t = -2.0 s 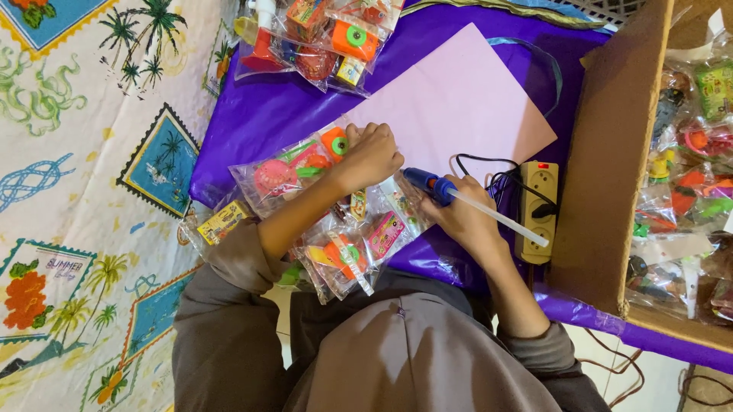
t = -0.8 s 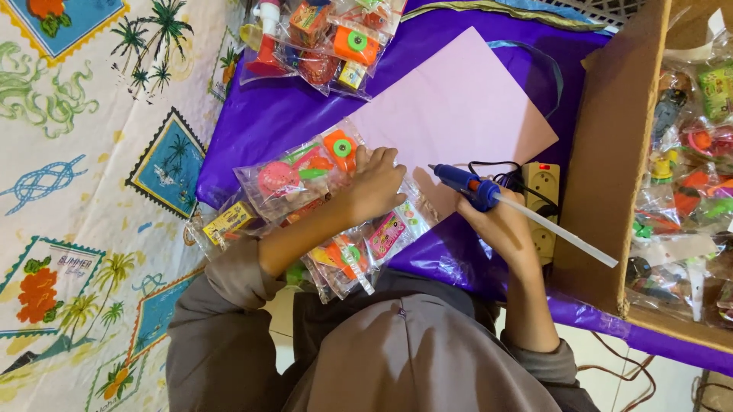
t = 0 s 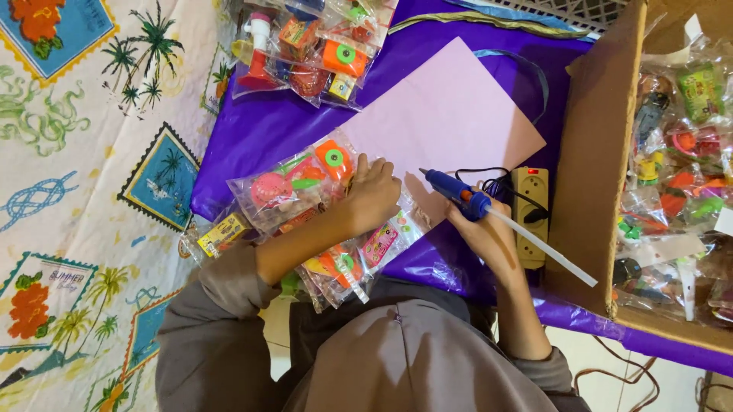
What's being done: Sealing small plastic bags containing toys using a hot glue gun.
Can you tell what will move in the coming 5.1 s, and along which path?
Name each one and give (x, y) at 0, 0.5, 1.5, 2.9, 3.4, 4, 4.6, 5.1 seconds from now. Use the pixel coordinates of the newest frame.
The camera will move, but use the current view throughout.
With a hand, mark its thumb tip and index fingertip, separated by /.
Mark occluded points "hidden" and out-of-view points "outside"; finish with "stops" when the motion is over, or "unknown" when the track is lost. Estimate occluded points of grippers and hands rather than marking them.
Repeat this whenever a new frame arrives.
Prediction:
blue hot glue gun: (460, 195) (465, 193) (435, 207) (435, 205) (436, 208) (435, 212) (432, 206) (455, 202)
left hand: (395, 206)/(390, 186) (396, 194)/(392, 190) (394, 178)/(388, 184) (396, 180)/(389, 182) (394, 180)/(388, 184) (393, 182)/(387, 185) (393, 184)/(388, 186) (394, 191)/(392, 185)
right hand: (442, 206)/(455, 208) (446, 205)/(455, 202) (420, 215)/(437, 214) (418, 214)/(441, 218) (419, 218)/(441, 221) (418, 221)/(441, 228) (421, 222)/(440, 224) (435, 217)/(460, 221)

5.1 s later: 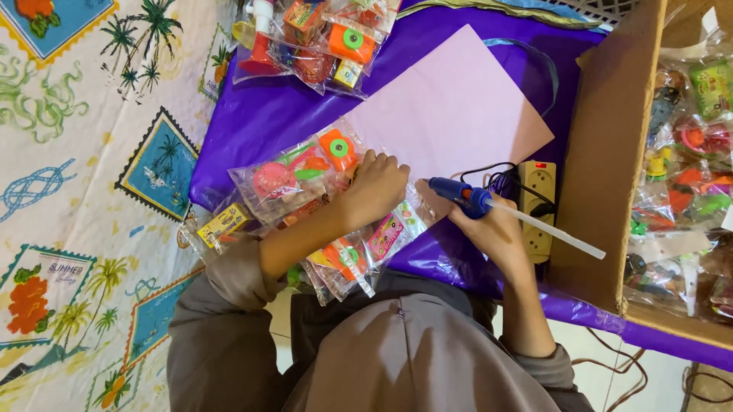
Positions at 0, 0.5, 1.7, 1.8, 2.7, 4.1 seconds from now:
blue hot glue gun: (463, 196) (465, 195) (472, 203) (471, 206) (446, 205) (445, 197)
right hand: (443, 210)/(467, 215) (448, 206)/(465, 203) (451, 214)/(467, 211) (452, 214)/(465, 215) (432, 213)/(447, 214) (433, 212)/(454, 218)

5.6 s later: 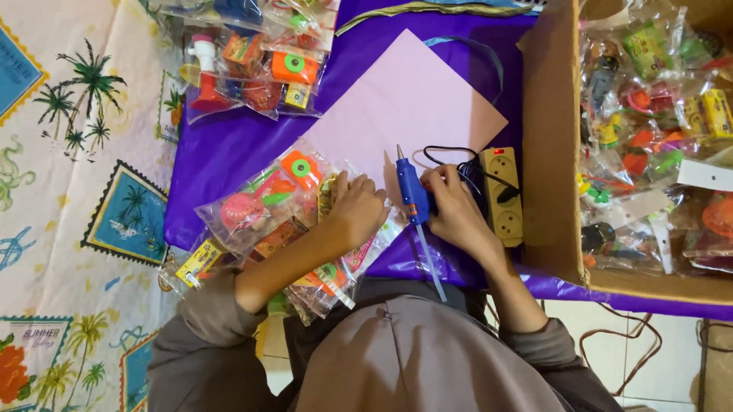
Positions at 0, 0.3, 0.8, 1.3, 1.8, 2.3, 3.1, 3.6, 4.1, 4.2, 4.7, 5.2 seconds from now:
blue hot glue gun: (412, 191) (402, 181) (404, 159) (404, 161) (406, 166) (406, 166) (406, 166) (406, 166) (406, 166) (406, 166) (403, 166) (408, 182)
left hand: (387, 209)/(377, 196) (387, 218)/(380, 203) (361, 187)/(361, 186) (342, 163)/(337, 160) (340, 164)/(339, 158) (340, 166)/(341, 158) (342, 163)/(342, 159) (343, 163)/(342, 157) (379, 208)/(376, 197) (394, 216)/(378, 215) (385, 213)/(375, 199) (370, 194)/(370, 182)
right hand: (435, 216)/(424, 187) (428, 204)/(412, 173) (428, 183)/(411, 151) (403, 199)/(384, 163) (372, 201)/(359, 181) (374, 201)/(358, 176) (376, 199)/(361, 177) (406, 208)/(411, 207) (439, 206)/(448, 208) (440, 211)/(437, 199) (422, 191)/(407, 154) (420, 203)/(414, 173)

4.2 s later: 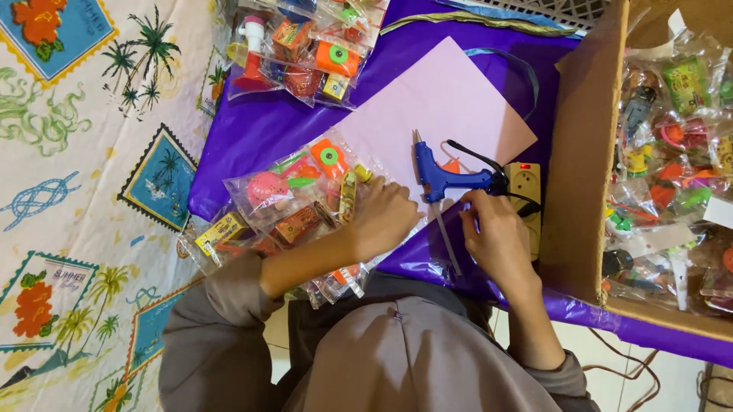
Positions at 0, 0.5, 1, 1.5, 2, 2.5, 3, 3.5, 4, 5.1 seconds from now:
blue hot glue gun: (435, 174) (430, 170) (434, 186) (448, 221) (439, 221) (438, 224) (447, 177) (438, 170) (445, 174) (445, 174)
left hand: (418, 217)/(402, 214) (408, 214)/(401, 199) (394, 194)/(396, 183) (395, 189)/(396, 190) (395, 190)/(396, 190) (394, 200)/(400, 200) (395, 203)/(402, 199) (397, 206)/(403, 198) (390, 186)/(384, 183) (390, 193)/(385, 191)
right hand: (466, 216)/(464, 204) (449, 195)/(438, 157) (446, 206)/(444, 176) (447, 241)/(452, 214) (442, 234)/(444, 211) (450, 239)/(445, 214) (450, 195)/(457, 169) (458, 197)/(451, 163) (416, 223)/(400, 198) (404, 215)/(402, 196)

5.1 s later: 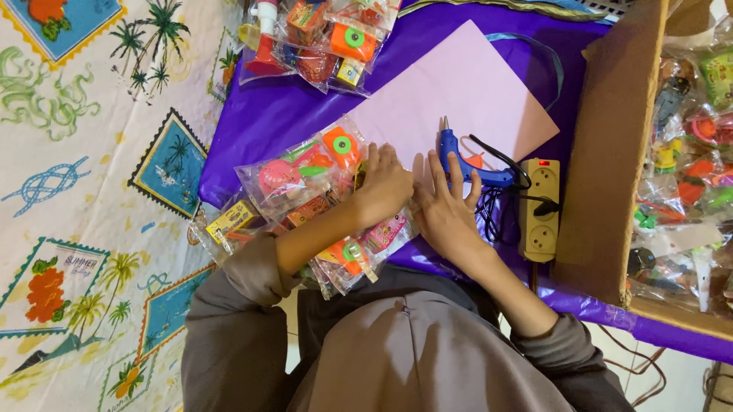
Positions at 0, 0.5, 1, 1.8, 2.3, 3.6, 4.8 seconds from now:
bagged yellow, white and green toy figure with white header card: (657, 225) (657, 225) (657, 225) (657, 225) (652, 226) (510, 246) (361, 164)
left hand: (405, 183)/(399, 180) (417, 176)/(412, 166) (423, 190)/(409, 180) (581, 258)/(648, 200) (600, 244)/(627, 198) (497, 269)/(517, 212) (333, 136)/(335, 124)
right hand: (418, 206)/(417, 186) (426, 204)/(421, 172) (499, 240)/(485, 195) (667, 292)/(684, 248) (652, 242)/(649, 239) (529, 274)/(506, 259) (381, 179)/(382, 149)

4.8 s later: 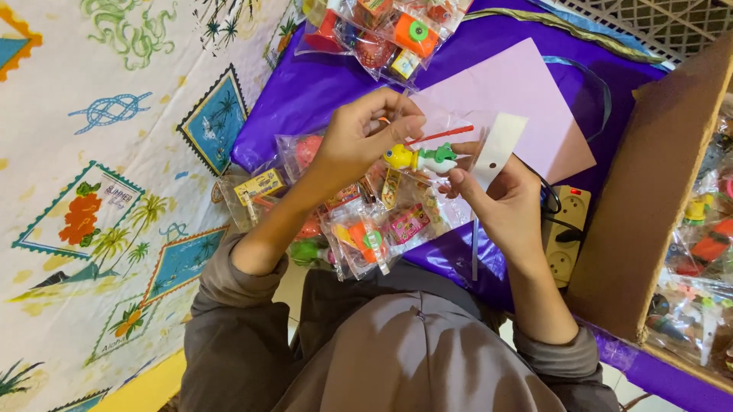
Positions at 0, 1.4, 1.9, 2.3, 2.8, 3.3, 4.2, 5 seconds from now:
bagged yellow, white and green toy figure with white header card: (439, 154) (490, 170) (485, 178) (479, 182) (478, 184) (636, 212) outside outside
left hand: (421, 122)/(421, 110) (396, 170)/(398, 160) (405, 204)/(418, 175) (372, 165)/(380, 157) (360, 130)/(352, 128) (486, 154)/(469, 144) (615, 300)/(676, 254) (609, 293)/(639, 254)
right hand: (449, 174)/(456, 145) (502, 180)/(509, 170) (499, 188)/(501, 181) (498, 194)/(497, 184) (492, 199)/(492, 191) (654, 245)/(673, 234) outside (644, 322)/(647, 297)

